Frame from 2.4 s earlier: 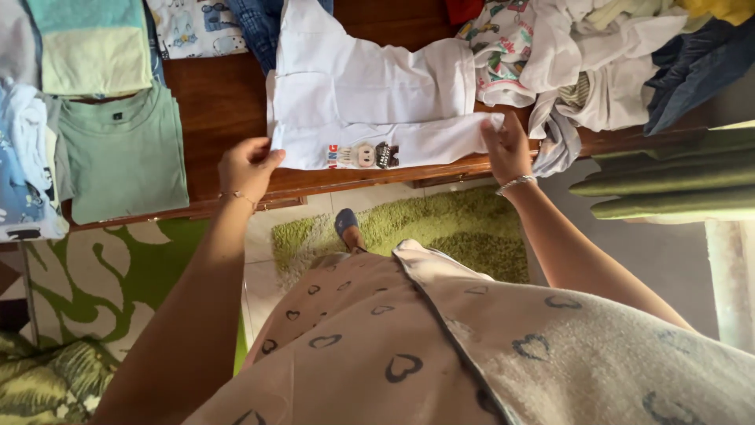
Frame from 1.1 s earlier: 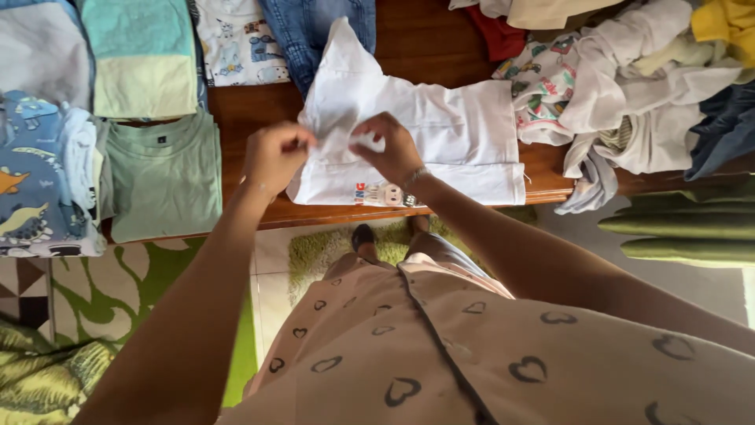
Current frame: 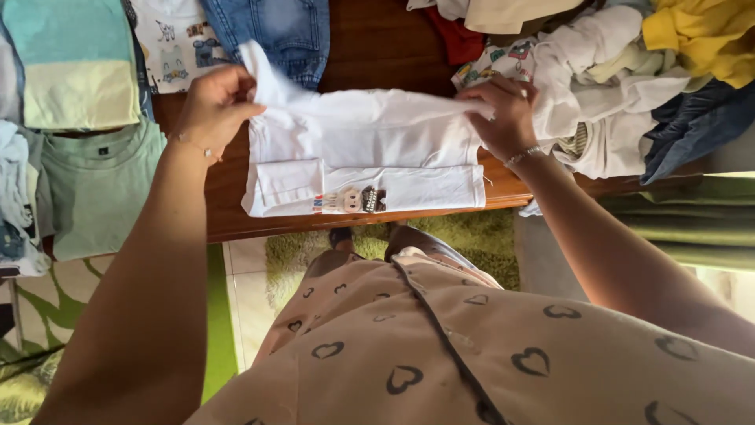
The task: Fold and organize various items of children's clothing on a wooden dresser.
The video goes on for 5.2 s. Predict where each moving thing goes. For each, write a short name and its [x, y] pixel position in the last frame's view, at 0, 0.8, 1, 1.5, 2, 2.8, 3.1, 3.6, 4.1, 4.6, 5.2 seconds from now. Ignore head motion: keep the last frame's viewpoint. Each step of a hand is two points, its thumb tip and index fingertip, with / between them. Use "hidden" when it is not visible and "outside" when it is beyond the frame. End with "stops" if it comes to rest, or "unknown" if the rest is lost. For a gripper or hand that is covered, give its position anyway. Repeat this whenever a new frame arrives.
white cartoon-print T-shirt: [366, 153] [371, 158] [359, 156] [367, 155] [355, 159] [345, 156] [322, 142] [306, 151] [300, 160] [304, 155] [240, 152]
left hand: [266, 108]/[264, 87] [266, 118]/[262, 108] [240, 134]/[245, 119] [280, 197]/[271, 169] [255, 143]/[247, 127] [402, 176]/[402, 140] [296, 118]/[334, 111] [280, 147]/[268, 114] [252, 158]/[240, 114] [282, 164]/[262, 130] [232, 158]/[267, 142]
right hand: [461, 121]/[461, 98] [448, 148]/[451, 129] [378, 158]/[384, 127] [309, 164]/[308, 163] [300, 134]/[300, 129] [440, 134]/[461, 141] [352, 126]/[359, 106] [339, 142]/[344, 108] [325, 155]/[340, 115] [337, 153]/[364, 119] [254, 176]/[232, 152]

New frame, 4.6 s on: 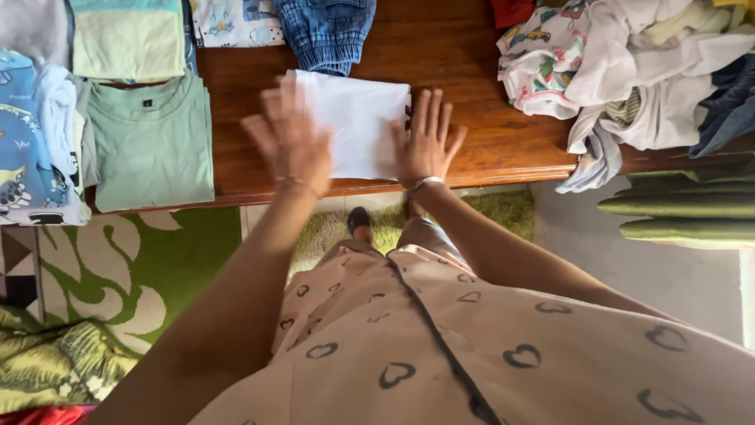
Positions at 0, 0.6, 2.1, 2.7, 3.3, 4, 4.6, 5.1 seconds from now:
white cartoon-print T-shirt: [352, 126] [294, 117] outside outside stops
pale pinkish-white garment: [619, 53] [619, 53] [619, 53] [619, 53] [619, 53] [696, 9] [739, 70] outside
left hand: [331, 133]/[314, 97] [283, 123]/[315, 111] [101, 11]/outside [182, 31]/outside [504, 66]/[522, 48] [701, 31]/outside outside outside
right hand: [386, 125]/[416, 92] [313, 137]/[293, 111] outside [225, 37]/outside [512, 64]/[501, 58] [602, 79]/[606, 54] [684, 59]/outside outside

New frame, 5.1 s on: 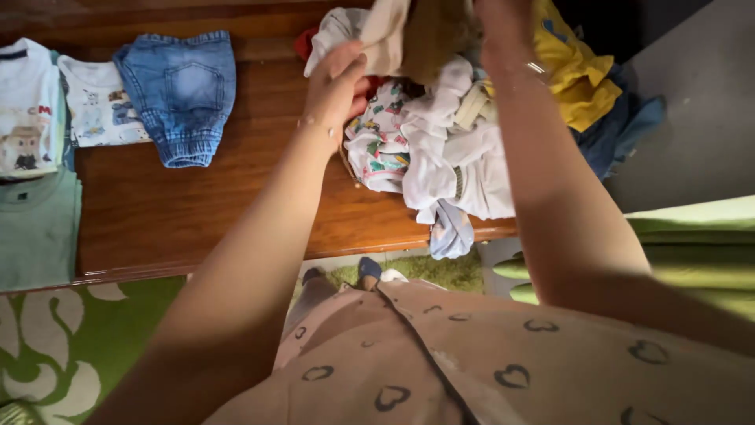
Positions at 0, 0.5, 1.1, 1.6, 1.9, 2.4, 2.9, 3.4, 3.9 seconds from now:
olive-brown shorts: [432, 45] [326, 116] [193, 191] [156, 335] [49, 370] outside [55, 324] [104, 309] [83, 336]
left hand: [366, 55]/[356, 29] [297, 100]/[309, 67] [132, 161]/[120, 136] [125, 324]/[94, 299] outside outside outside outside outside
right hand: [450, 11]/[458, 7] [324, 92]/[357, 19] [142, 169]/[143, 133] [49, 295]/[86, 272] [43, 285]/[117, 278] outside [83, 290]/[106, 263] [164, 235]/[193, 225] [163, 278]/[176, 254]

